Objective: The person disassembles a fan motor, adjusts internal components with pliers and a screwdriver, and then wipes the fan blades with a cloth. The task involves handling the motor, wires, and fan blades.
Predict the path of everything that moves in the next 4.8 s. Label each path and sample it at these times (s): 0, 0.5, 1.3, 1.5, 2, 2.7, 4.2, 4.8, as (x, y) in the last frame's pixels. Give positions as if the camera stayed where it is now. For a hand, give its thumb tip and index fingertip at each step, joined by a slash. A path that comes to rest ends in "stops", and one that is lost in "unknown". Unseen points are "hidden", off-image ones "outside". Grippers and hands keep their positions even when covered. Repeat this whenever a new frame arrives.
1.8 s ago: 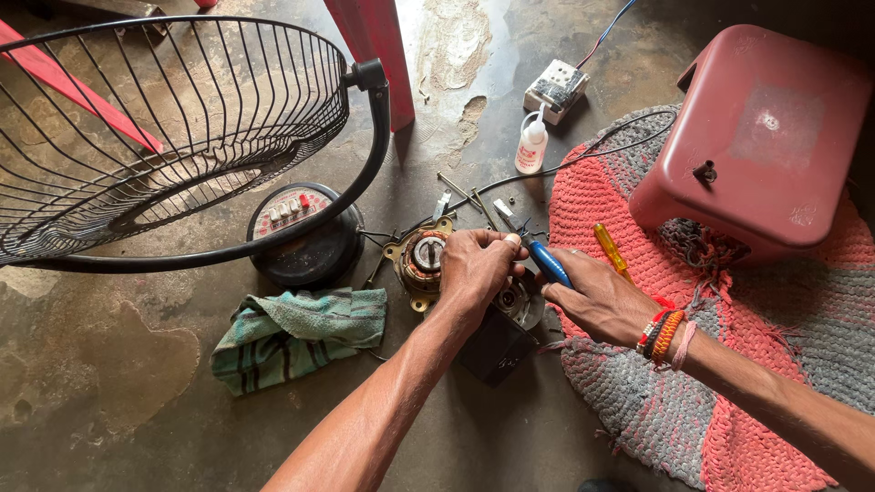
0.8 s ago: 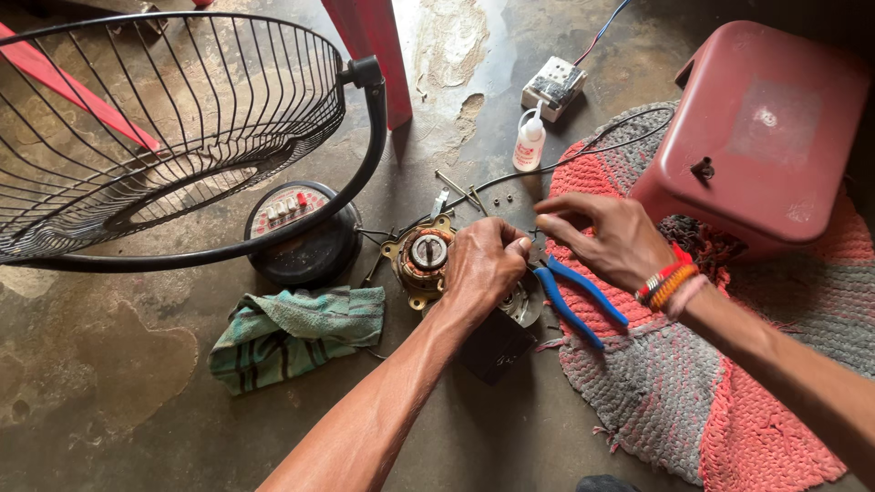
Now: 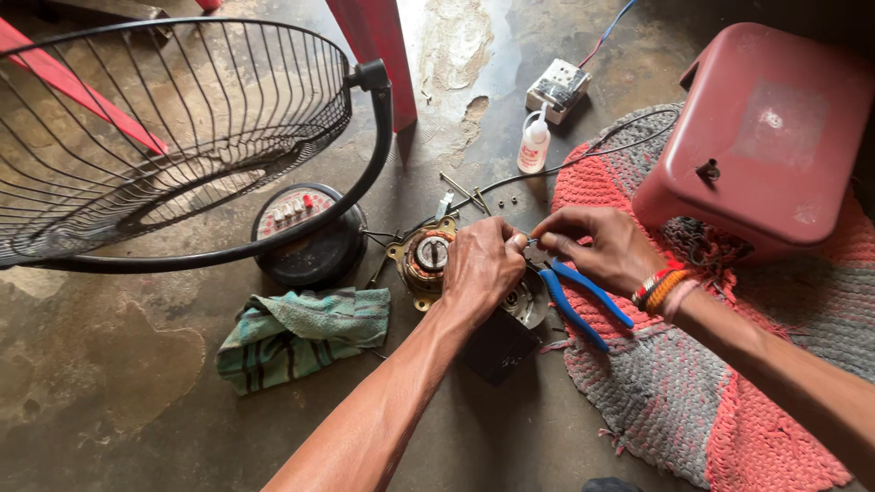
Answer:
green striped cloth: (302, 335) (302, 335) (302, 335) (302, 335) (302, 335) (302, 335) (345, 282) (369, 286)
left hand: (522, 235)/(512, 240) (511, 233)/(512, 221) (510, 241)/(508, 228) (517, 244)/(508, 235) (516, 248)/(500, 239) (513, 249)/(504, 239) (299, 281)/(303, 291) (338, 292)/(323, 295)
right hand: (546, 242)/(539, 233) (525, 235)/(534, 225) (537, 233)/(528, 212) (526, 232)/(524, 222) (514, 217)/(532, 238) (526, 212)/(521, 231) (332, 287)/(328, 303) (362, 291)/(373, 302)

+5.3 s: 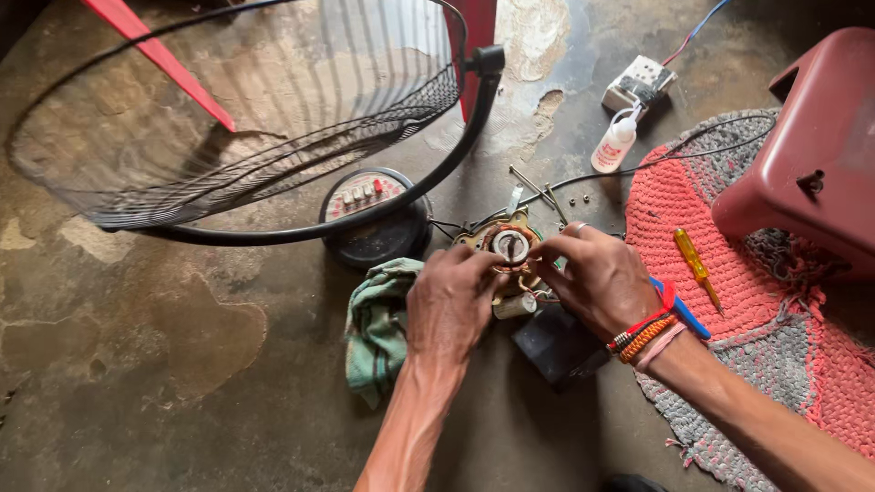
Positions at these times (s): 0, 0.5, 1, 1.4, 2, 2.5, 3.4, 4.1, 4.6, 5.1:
fan motor with copper windings: (510, 254) (517, 242) (510, 244) (517, 239) (527, 257) (529, 258) (510, 259) (517, 260) (520, 258) (528, 256)
left hand: (502, 279)/(497, 260) (504, 259)/(499, 247) (505, 276)/(494, 216) (515, 265)/(510, 210) (526, 253)/(522, 240) (524, 260)/(515, 235) (492, 249)/(497, 233) (498, 253)/(499, 244) (502, 254)/(504, 247) (530, 246)/(528, 243)
right hand: (534, 265)/(534, 251) (539, 271)/(530, 252) (530, 273)/(539, 247) (543, 281)/(557, 265) (580, 237)/(577, 230) (571, 252)/(566, 234) (540, 241)/(536, 238) (553, 250)/(545, 245) stops

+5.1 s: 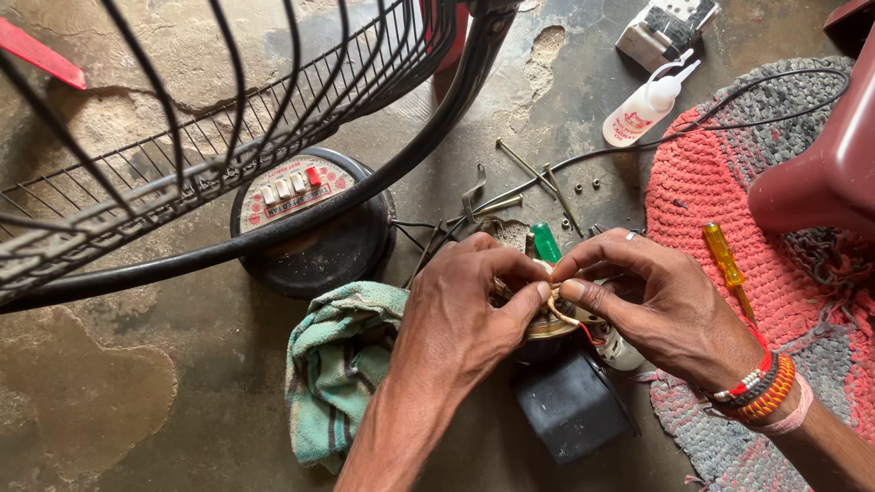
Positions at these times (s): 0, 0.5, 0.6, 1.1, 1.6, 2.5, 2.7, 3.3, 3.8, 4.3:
left hand: (543, 291)/(537, 280) (528, 283)/(522, 278) (526, 284)/(522, 278) (536, 283)/(527, 275) (537, 262)/(523, 261) (531, 265)/(519, 261) (542, 271)/(538, 263) (535, 271)/(523, 265) (535, 276)/(527, 272) (539, 281)/(534, 273)

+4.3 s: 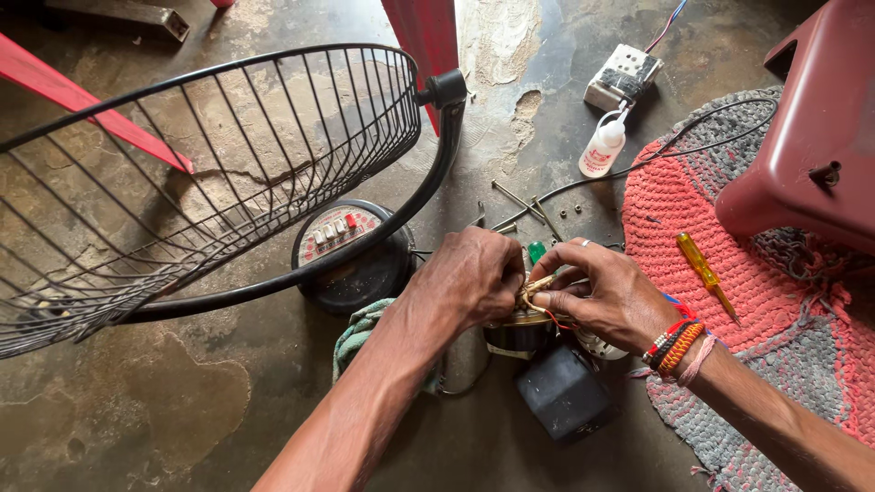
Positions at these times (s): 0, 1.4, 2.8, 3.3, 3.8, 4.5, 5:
fan motor with copper windings: (520, 314) (518, 315) (518, 315) (515, 306) (513, 302) (505, 288) (506, 286)
left hand: (515, 281)/(513, 276) (518, 299)/(517, 283) (517, 281)/(510, 275) (522, 297)/(493, 253) (518, 319)/(508, 270) (503, 317)/(497, 242) (515, 323)/(494, 248)
right hand: (539, 298)/(540, 281) (534, 290)/(537, 277) (531, 291)/(536, 278) (537, 286)/(529, 277) (541, 300)/(537, 289) (524, 312)/(521, 293) (532, 306)/(529, 291)

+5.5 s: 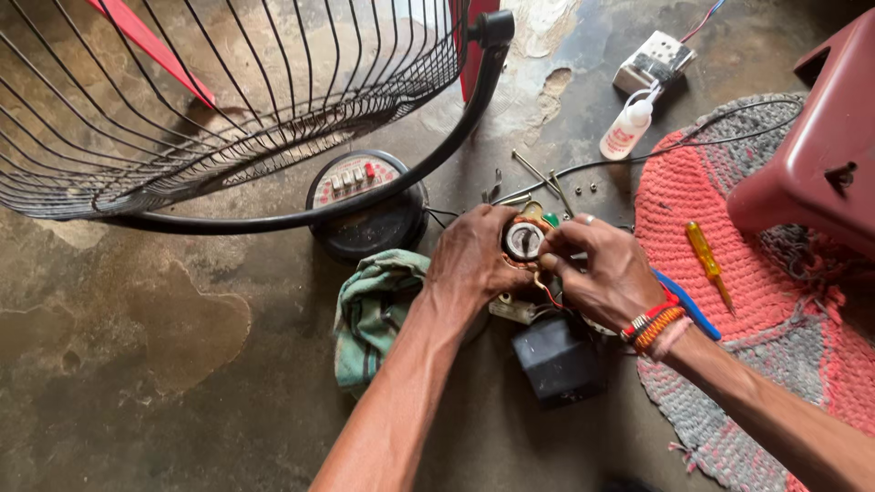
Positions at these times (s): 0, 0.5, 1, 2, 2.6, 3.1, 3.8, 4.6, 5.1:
yellow screwdriver: (708, 264) (708, 264) (708, 264) (708, 264) (703, 245) (700, 232) (618, 206) (607, 255) (579, 255)
left hand: (539, 272)/(519, 213) (543, 266)/(517, 230) (544, 273)/(504, 232) (550, 268)/(501, 222) (548, 268)/(505, 226) (551, 273)/(513, 225) (548, 271)/(513, 227) (543, 262)/(509, 236) (551, 251)/(487, 218)
right hand: (546, 256)/(545, 248) (552, 250)/(554, 242) (569, 243)/(568, 234) (564, 252)/(566, 239) (622, 223)/(619, 213) (694, 231)/(700, 207) (632, 195)/(654, 165) (608, 260)/(598, 250) (582, 269)/(559, 230)

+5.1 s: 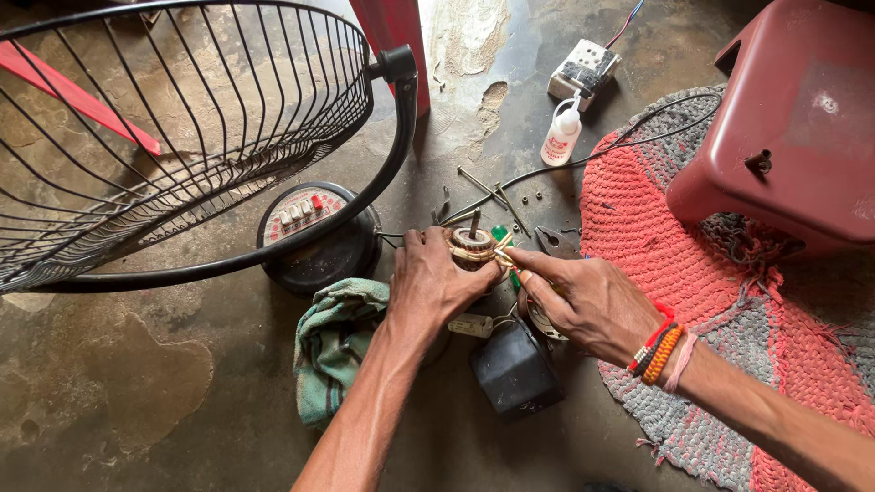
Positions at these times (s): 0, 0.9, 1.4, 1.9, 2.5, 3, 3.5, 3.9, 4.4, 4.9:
yellow screwdriver: (520, 269) hidden hidden hidden hidden hidden (529, 291) (539, 289) (548, 282) (525, 284)
black plastic motor cover: (515, 370) (515, 370) (515, 370) (515, 370) (515, 370) (515, 370) (514, 391) stops
left hand: (503, 265)/(442, 239) (502, 260)/(433, 251) (494, 267)/(478, 256) (496, 271)/(465, 242) (496, 273)/(457, 239) (500, 275)/(467, 241) (501, 271)/(471, 241) (505, 272)/(467, 241) (508, 281)/(473, 241) (502, 268)/(465, 241)
right hand: (528, 282)/(504, 245) (511, 268)/(507, 248) (508, 273)/(503, 248) (510, 290)/(497, 242) (511, 278)/(504, 254) (500, 269)/(498, 246) (549, 278)/(542, 259) (523, 285)/(518, 258) (525, 277)/(521, 259) (511, 270)/(511, 250)

